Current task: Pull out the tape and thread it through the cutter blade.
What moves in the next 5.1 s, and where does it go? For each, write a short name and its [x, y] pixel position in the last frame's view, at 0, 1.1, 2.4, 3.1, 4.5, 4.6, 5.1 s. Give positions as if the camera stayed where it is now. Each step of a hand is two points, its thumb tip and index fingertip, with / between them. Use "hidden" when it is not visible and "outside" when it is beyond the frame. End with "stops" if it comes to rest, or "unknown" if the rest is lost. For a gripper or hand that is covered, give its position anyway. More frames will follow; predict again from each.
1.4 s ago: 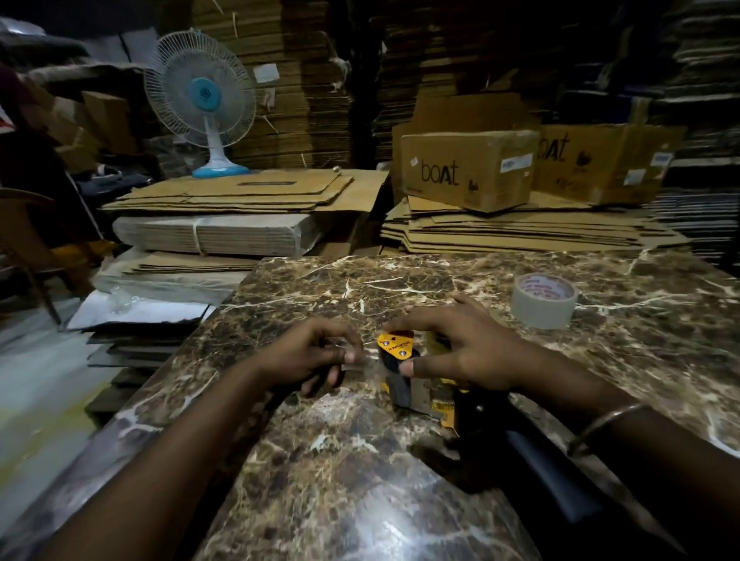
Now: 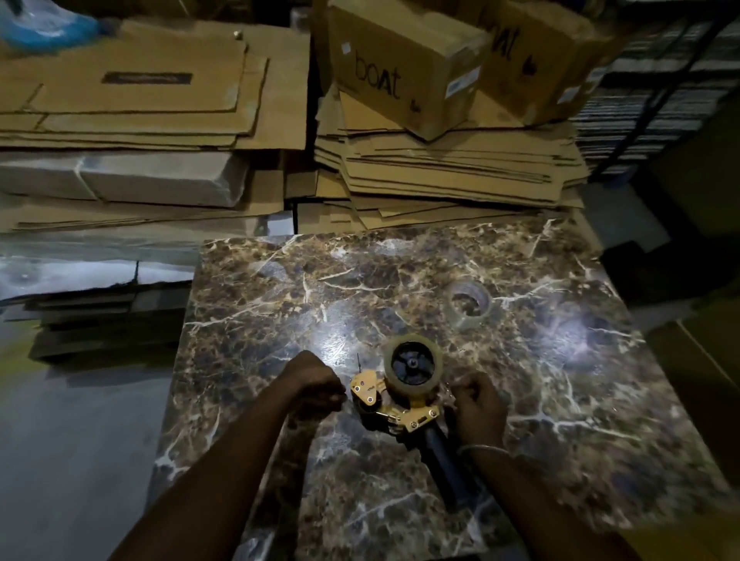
yellow and black tape dispenser with loaded tape roll: [409, 405] [389, 363] [392, 386] [427, 424] [483, 409] stops
left hand: [344, 395]/[334, 395] [332, 346]/[338, 346] [349, 341]/[344, 340] [356, 362]/[358, 357] [390, 418]/[376, 384] [400, 417]/[389, 389] [455, 426]/[436, 396]
right hand: [452, 388]/[454, 393] [401, 374]/[389, 414] [411, 398]/[397, 420] [449, 441]/[438, 459] [496, 412]/[478, 445] [498, 409]/[477, 442] [493, 404]/[480, 445]

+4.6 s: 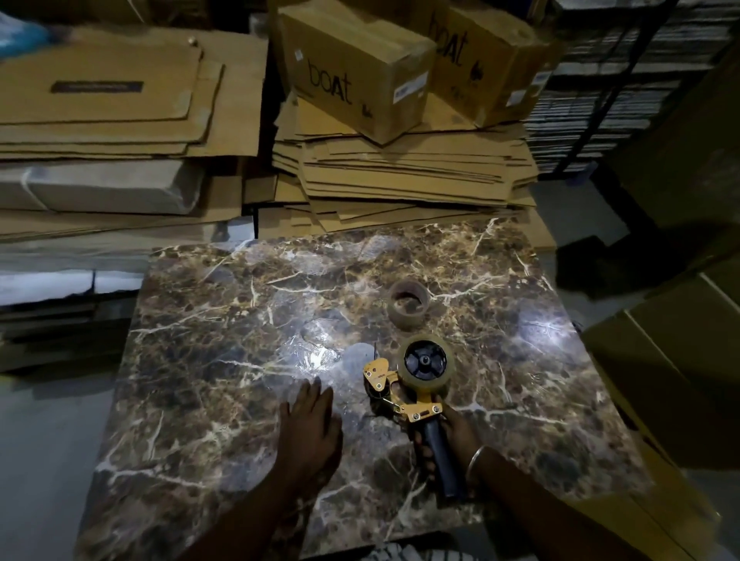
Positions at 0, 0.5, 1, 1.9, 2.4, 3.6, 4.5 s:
left hand: [337, 412]/[330, 386] [386, 418]/[371, 391] [362, 411]/[360, 408] [354, 408]/[355, 407] [338, 409]/[340, 405] [343, 364]/[332, 366] [355, 363]/[358, 370]

